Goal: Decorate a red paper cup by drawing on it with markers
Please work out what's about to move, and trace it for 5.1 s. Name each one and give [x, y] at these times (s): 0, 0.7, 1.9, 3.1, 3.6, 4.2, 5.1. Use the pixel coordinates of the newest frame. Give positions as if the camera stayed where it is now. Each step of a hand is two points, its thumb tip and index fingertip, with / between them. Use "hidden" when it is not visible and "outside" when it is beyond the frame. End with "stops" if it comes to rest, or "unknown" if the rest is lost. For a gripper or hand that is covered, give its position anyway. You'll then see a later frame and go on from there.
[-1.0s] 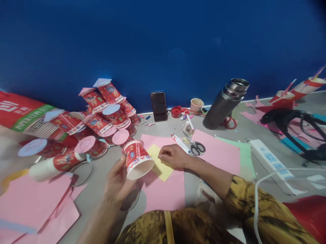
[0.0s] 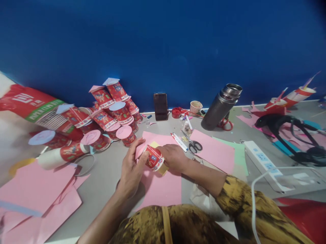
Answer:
red paper cup with pink disc top: [151, 157] [152, 156] [153, 156] [152, 156] [158, 159] [160, 162] [156, 159]
left hand: [147, 150]/[143, 140] [141, 149]/[146, 142] [143, 144]/[147, 141] [146, 146]/[149, 143] [160, 158]/[165, 154] [160, 159]/[162, 148] [145, 148]/[148, 156]
right hand: [157, 156]/[158, 153] [157, 157]/[158, 154] [157, 157]/[157, 153] [157, 157]/[151, 149] [165, 146]/[159, 143] [159, 156]/[166, 159] [157, 159]/[167, 160]

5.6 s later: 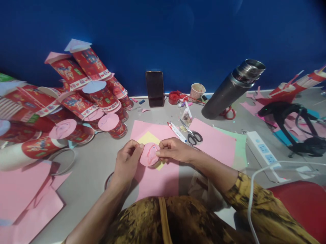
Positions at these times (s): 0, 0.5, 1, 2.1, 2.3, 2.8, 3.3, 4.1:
left hand: [143, 144]/[139, 154] [143, 144]/[139, 153] [140, 139]/[135, 154] [148, 151]/[138, 163] [148, 151]/[138, 163] [147, 153]/[138, 163] [148, 159]/[137, 158] [147, 159]/[145, 146]
right hand: [152, 156]/[162, 155] [151, 155]/[162, 156] [151, 155]/[161, 156] [151, 156]/[162, 156] [152, 156]/[163, 156] [149, 161]/[163, 158] [151, 160]/[162, 156] [153, 144]/[160, 149]

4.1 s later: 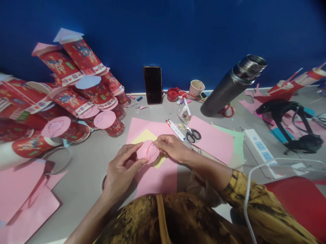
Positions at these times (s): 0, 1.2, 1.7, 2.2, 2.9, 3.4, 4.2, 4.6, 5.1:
red paper cup with pink disc top: [149, 152] [149, 153] [148, 153] [148, 153] [148, 153] [78, 151] [85, 111] [92, 113] [93, 112]
left hand: [145, 157]/[143, 144] [143, 148]/[136, 158] [143, 151]/[136, 159] [144, 152]/[138, 157] [152, 161]/[138, 136] [90, 153]/[58, 140] [93, 110]/[55, 90] [100, 112]/[68, 95] [136, 152]/[136, 144]
right hand: [151, 142]/[159, 148] [150, 145]/[158, 150] [151, 151]/[160, 150] [151, 152]/[159, 150] [158, 136]/[162, 147] [151, 150]/[161, 153] [155, 153]/[159, 154] [156, 153]/[159, 153] [154, 155]/[157, 155]

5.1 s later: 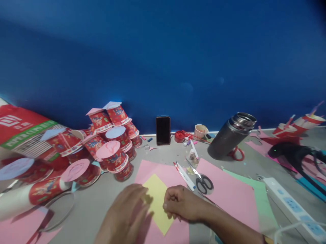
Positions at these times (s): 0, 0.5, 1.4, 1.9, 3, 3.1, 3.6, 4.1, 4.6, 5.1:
yellow paper sheet: [158, 201] [158, 201] [158, 201] [158, 201] [165, 215] [167, 211] [161, 208] [162, 201] stops
thin metal bangle ring: outside outside outside outside outside outside outside outside outside [110, 232]
left hand: [145, 205]/[146, 193] [163, 218]/[164, 193] [168, 225]/[171, 196] [160, 216]/[171, 201] [155, 213]/[163, 219] [154, 206]/[160, 205] [159, 199]/[159, 190] [154, 192]/[152, 194] outside/[122, 213] outside/[105, 208]
right hand: [163, 211]/[167, 210] [167, 219]/[169, 219] [164, 214]/[168, 215] [166, 214]/[163, 216] [162, 193]/[172, 197] [163, 197]/[173, 194] [163, 202]/[172, 196] [167, 190]/[177, 191] [168, 195]/[176, 194] [167, 192]/[174, 193]

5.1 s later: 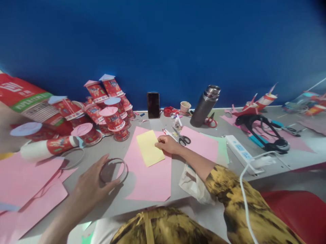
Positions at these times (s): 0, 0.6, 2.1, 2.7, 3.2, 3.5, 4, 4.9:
yellow paper sheet: [150, 148] [149, 148] [152, 148] [164, 134] [173, 159] [159, 148] [164, 148] [174, 136]
thin metal bangle ring: [114, 171] [114, 171] [132, 154] [138, 159] [137, 158] [137, 161] [145, 145] [146, 143]
left hand: [116, 176]/[108, 156] [114, 174]/[113, 160] [135, 160]/[127, 143] [141, 166]/[136, 151] [142, 166]/[138, 150] [142, 167]/[135, 150] [148, 153]/[146, 135] [148, 149]/[143, 133]
right hand: [155, 145]/[161, 146] [154, 145]/[160, 146] [156, 145]/[154, 141] [169, 129]/[167, 124] [177, 152]/[174, 149] [166, 145]/[162, 141] [169, 142]/[166, 144] [181, 132]/[178, 133]

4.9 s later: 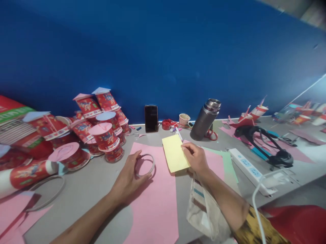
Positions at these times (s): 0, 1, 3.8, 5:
yellow paper sheet: [175, 153] [193, 141] hidden hidden
right hand: [183, 149]/[180, 149] [199, 134]/[197, 137] unknown

